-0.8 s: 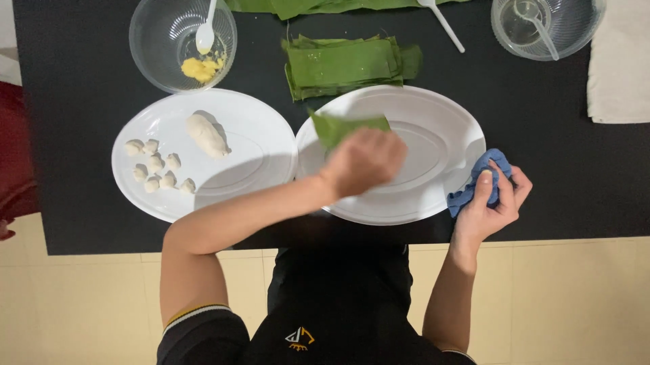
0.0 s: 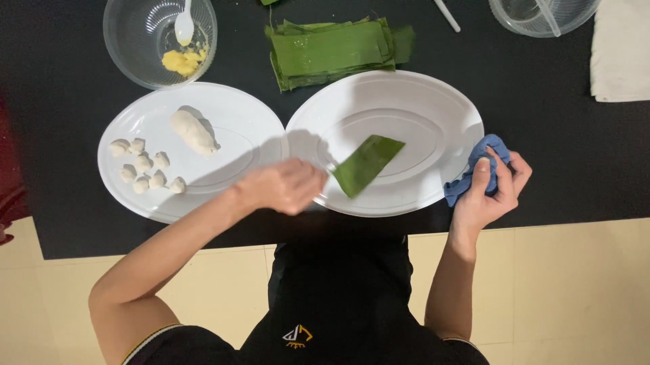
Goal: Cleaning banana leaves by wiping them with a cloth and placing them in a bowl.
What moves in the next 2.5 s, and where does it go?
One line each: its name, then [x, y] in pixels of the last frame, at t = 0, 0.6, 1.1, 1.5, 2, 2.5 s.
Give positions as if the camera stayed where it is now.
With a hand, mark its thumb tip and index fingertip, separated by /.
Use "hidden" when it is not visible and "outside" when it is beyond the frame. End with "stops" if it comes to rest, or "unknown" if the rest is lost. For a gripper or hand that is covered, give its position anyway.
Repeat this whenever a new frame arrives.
small green banana leaf piece: [367, 164] [363, 159] [374, 148] [376, 145] [384, 142] [379, 147]
blue cloth: [477, 168] [473, 168] [392, 165] [397, 164] [365, 145] [428, 142]
left hand: [322, 182]/[318, 179] [344, 161]/[306, 174] [353, 151]/[349, 154] [352, 155]/[345, 151] [349, 153]/[345, 150] [350, 141]/[341, 162]
right hand: [481, 159]/[485, 152] [480, 159]/[482, 149] [385, 172]/[376, 158] [383, 165]/[384, 155] [354, 146]/[353, 136] [412, 141]/[413, 134]

